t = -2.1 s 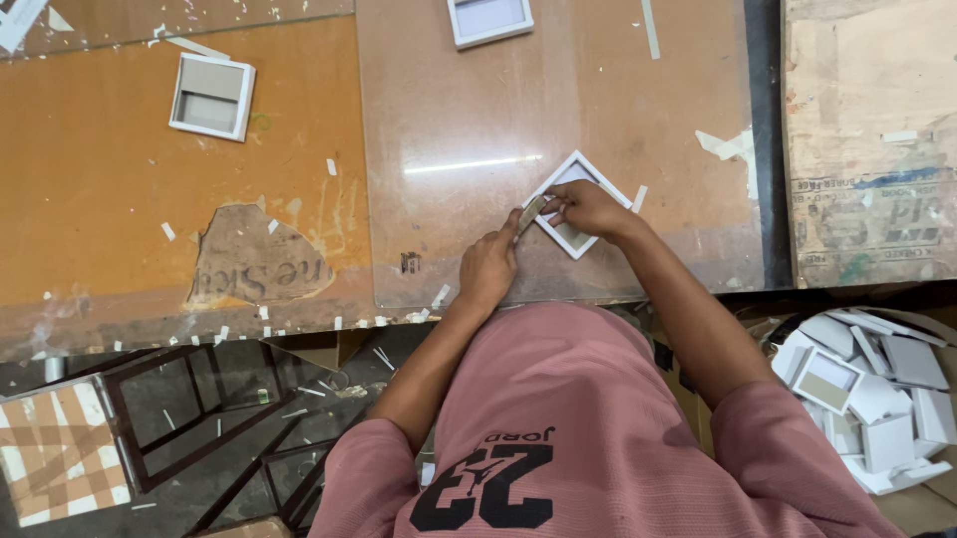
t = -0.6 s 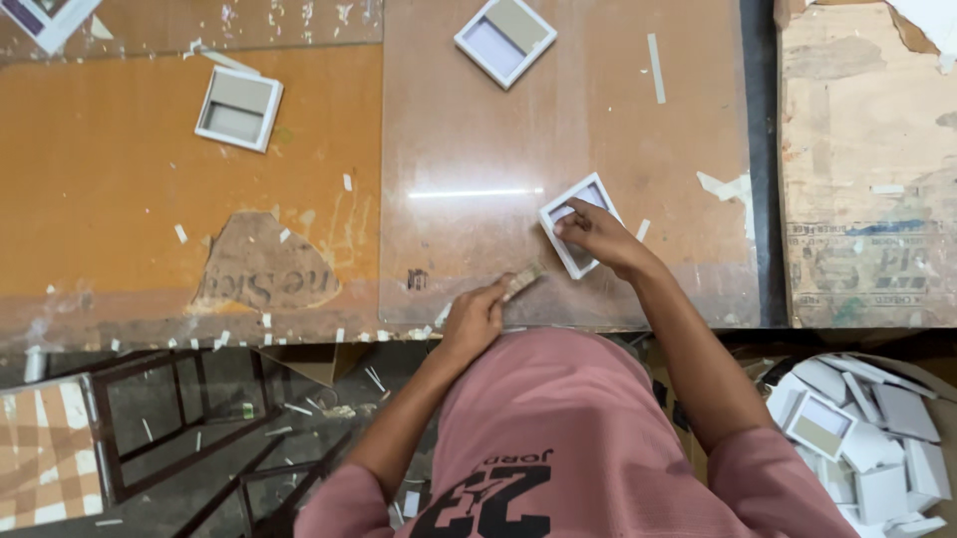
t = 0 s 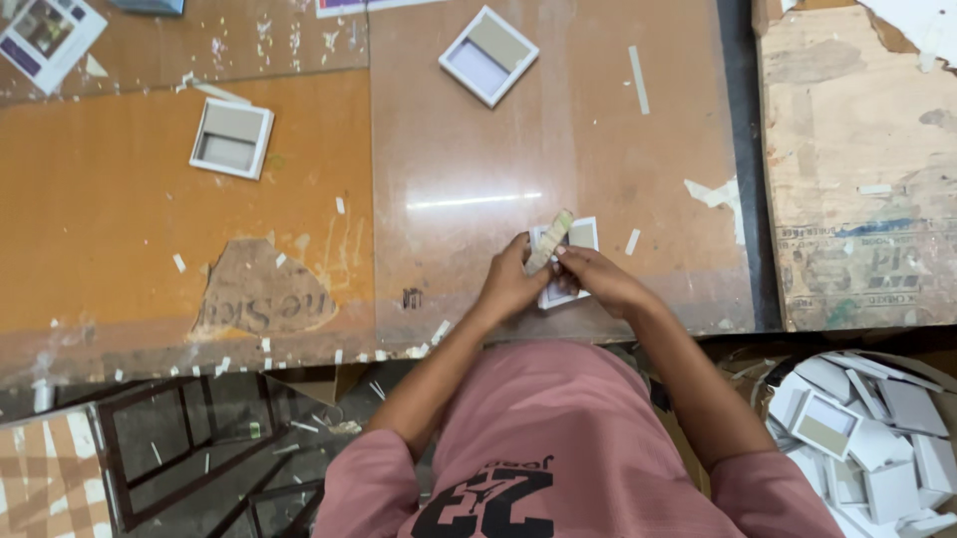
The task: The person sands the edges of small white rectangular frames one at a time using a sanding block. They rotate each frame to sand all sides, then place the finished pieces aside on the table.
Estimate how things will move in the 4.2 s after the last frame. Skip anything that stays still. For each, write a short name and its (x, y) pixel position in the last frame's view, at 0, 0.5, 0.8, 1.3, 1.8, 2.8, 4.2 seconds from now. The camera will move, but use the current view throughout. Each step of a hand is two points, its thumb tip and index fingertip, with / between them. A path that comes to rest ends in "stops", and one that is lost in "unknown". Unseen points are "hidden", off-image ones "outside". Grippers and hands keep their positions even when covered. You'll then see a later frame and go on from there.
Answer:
flat sanding stick: (550, 239) (549, 230) (543, 255) (536, 246) (543, 254) (529, 209) (463, 186)
small white square frame: (565, 262) (545, 285) (524, 274) (534, 284) (534, 276) (530, 260) (534, 246)
left hand: (559, 260)/(547, 230) (534, 250)/(536, 212) (508, 275)/(532, 246) (499, 256)/(528, 232) (497, 273)/(524, 243) (502, 242)/(512, 207) (457, 220)/(454, 193)
right hand: (560, 248)/(553, 270) (569, 253)/(537, 253) (582, 237)/(509, 260) (594, 240)/(525, 255) (598, 241)/(526, 251) (541, 285)/(531, 261) (537, 291)/(535, 241)

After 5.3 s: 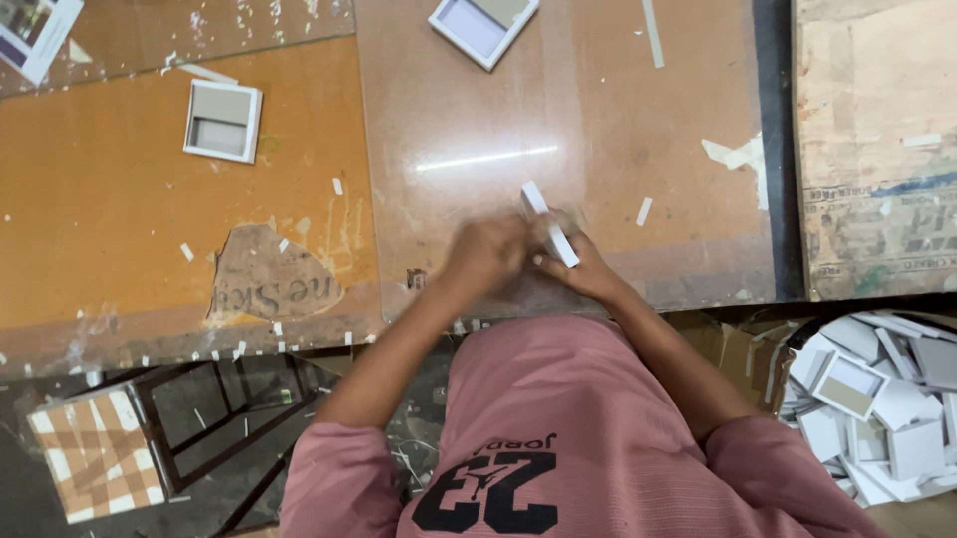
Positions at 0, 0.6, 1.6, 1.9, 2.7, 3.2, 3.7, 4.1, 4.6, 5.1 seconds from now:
flat sanding stick: (544, 224) (528, 185) (552, 215) (451, 174) (520, 233) (521, 192) (565, 235) (536, 246) (471, 271) (482, 281)
small white square frame: (550, 224) (551, 228) (532, 219) (552, 235) (557, 219) (556, 232) (551, 221) (543, 234) (518, 239) (517, 226)
left hand: (523, 238)/(529, 239) (512, 207)/(517, 180) (524, 233)/(529, 208) (438, 186)/(443, 177) (514, 241)/(524, 229) (512, 219)/(514, 202) (550, 245)/(564, 232) (528, 251)/(544, 240) (509, 295)/(530, 288) (464, 307)/(467, 282)
right hand: (538, 265)/(541, 222) (550, 257)/(541, 218) (543, 249)/(536, 238) (546, 223)/(596, 177) (548, 273)/(591, 193) (546, 274)/(588, 192) (551, 261)/(599, 188) (548, 273)/(561, 217) (550, 262)/(577, 204) (500, 261)/(522, 184)

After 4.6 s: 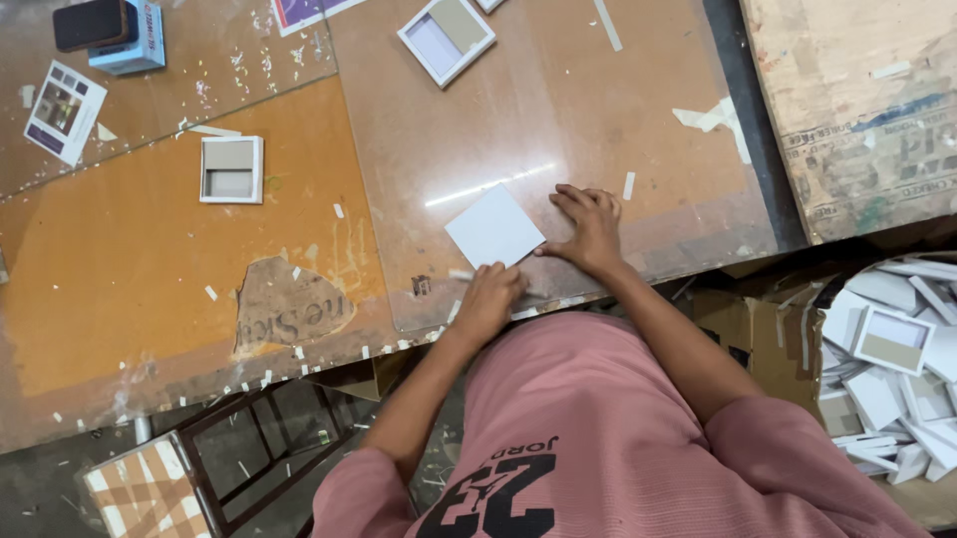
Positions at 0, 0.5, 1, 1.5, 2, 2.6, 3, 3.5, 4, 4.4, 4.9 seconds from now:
flat sanding stick: (467, 276) (477, 284) (466, 271) (479, 272) (482, 272) (444, 211) (493, 205) (475, 163) (519, 213) (483, 186) (518, 218)
small white square frame: (495, 230) (493, 218) (907, 419) stops
small white square frame: (446, 37) (446, 37) (446, 37) (446, 37) (474, 150) (515, 169) (510, 201) (503, 202) (502, 210) (507, 214) (521, 214)
left hand: (506, 294)/(525, 285) (464, 311)/(463, 287) (462, 287)/(458, 272) (474, 285)/(470, 273) (473, 285)/(468, 276) (440, 227)/(434, 214) (484, 230)/(486, 201) (467, 185)/(466, 156) (508, 230)/(511, 200) (464, 213)/(474, 181) (507, 237)/(508, 211)
right hand: (541, 257)/(558, 199) (494, 264)/(503, 188) (917, 358)/outside (464, 157)/(472, 93) (482, 195)/(502, 178) (456, 188)/(483, 174) (542, 220)/(525, 201) (534, 233)/(520, 215) (522, 245)/(516, 224) (530, 240)/(519, 214) (512, 262)/(511, 210)

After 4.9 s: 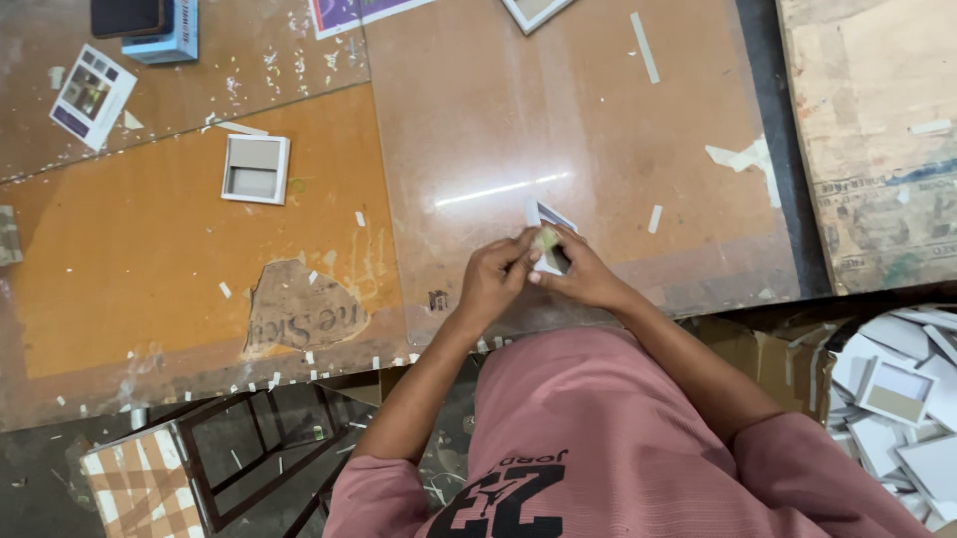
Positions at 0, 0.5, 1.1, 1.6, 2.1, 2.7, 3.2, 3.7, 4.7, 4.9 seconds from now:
flat sanding stick: (546, 239) (519, 194) (564, 240) (465, 198) (509, 212) (507, 234) (502, 263) (478, 271) (496, 223) (494, 220)
small white square frame: (552, 236) (547, 251) (536, 215) (537, 248) (548, 242) (539, 246) (539, 248) (535, 236) (546, 212) (560, 202)
left hand: (533, 257)/(537, 231) (507, 212)/(513, 185) (550, 254)/(560, 230) (459, 209)/(459, 200) (530, 215)/(539, 200) (504, 254)/(506, 248) (553, 276)/(561, 267) (466, 284)/(469, 269) (498, 229)/(505, 234) (492, 228)/(495, 218)
right hand: (535, 282)/(537, 229) (542, 288)/(535, 240) (547, 270)/(544, 256) (565, 234)/(571, 208) (541, 288)/(577, 212) (542, 290)/(574, 209) (544, 291)/(571, 209) (546, 273)/(565, 222) (575, 240)/(572, 217) (566, 281)/(572, 252)

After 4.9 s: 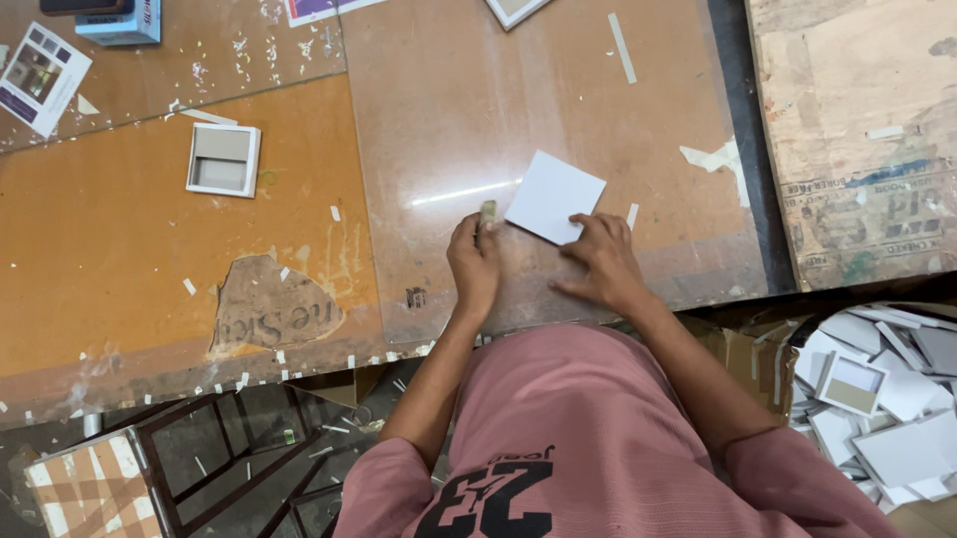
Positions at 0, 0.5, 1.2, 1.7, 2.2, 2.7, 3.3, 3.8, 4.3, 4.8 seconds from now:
flat sanding stick: (487, 217) (509, 172) (504, 286) (496, 279) (478, 270) (513, 222) (512, 211) (516, 225) (509, 264) (487, 212)
small white square frame: (555, 199) (555, 205) (687, 231) hidden hidden hidden hidden hidden hidden hidden
small white square frame: (516, 9) (516, 9) (516, 9) (516, 9) (514, 35) (568, 220) (566, 223) (573, 221) (586, 211) (572, 240)
left hand: (485, 224)/(488, 215) (549, 166)/(556, 157) (504, 292)/(505, 280) (494, 291)/(493, 275) (476, 280)/(472, 267) (508, 224)/(516, 208) (514, 214)/(518, 201) (517, 226)/(522, 218) (502, 279)/(506, 261) (532, 210)/(537, 199)
right hand: (559, 279)/(566, 249) (550, 249)/(591, 173) (656, 270)/(743, 233) (633, 208)/(707, 169) (504, 100)/(506, 78) (549, 275)/(553, 257) (553, 274)/(552, 257) (556, 270)/(551, 257) (556, 238)/(551, 221) (568, 220)/(565, 208)

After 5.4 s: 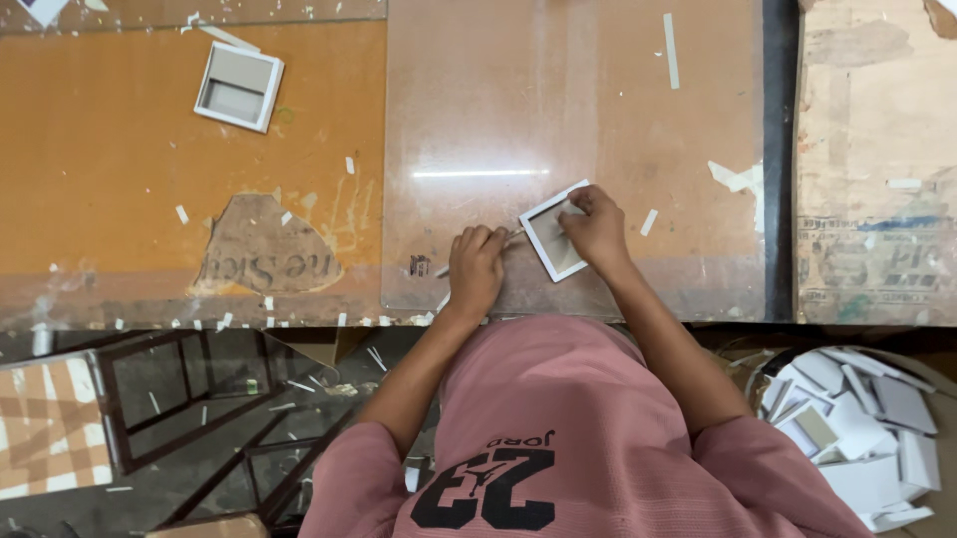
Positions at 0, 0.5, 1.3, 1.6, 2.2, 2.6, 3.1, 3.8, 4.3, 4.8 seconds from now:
flat sanding stick: (505, 239) (532, 258) (531, 202) (552, 267) (565, 285) (509, 172) (545, 222) (486, 167) (546, 245) (549, 232)
small white square frame: (565, 230) (559, 228) (543, 249) (543, 246) (542, 241) (545, 251) (535, 207) (530, 218) (532, 205) (540, 214)
left hand: (497, 247)/(505, 232) (522, 269)/(529, 260) (520, 219)/(530, 187) (534, 284)/(551, 258) (543, 292)/(571, 270) (508, 178)/(511, 167) (539, 230)/(545, 208) (484, 179)/(487, 162) (535, 252)/(544, 227) (526, 239)/(551, 218)
right hand: (564, 213)/(571, 197) (551, 252)/(546, 237) (559, 228)/(538, 249) (561, 230)/(542, 251) (563, 226)/(545, 247) (558, 233)/(539, 253) (549, 255)/(544, 238) (544, 268)/(534, 241) (536, 263)/(535, 222) (537, 269)/(530, 243)

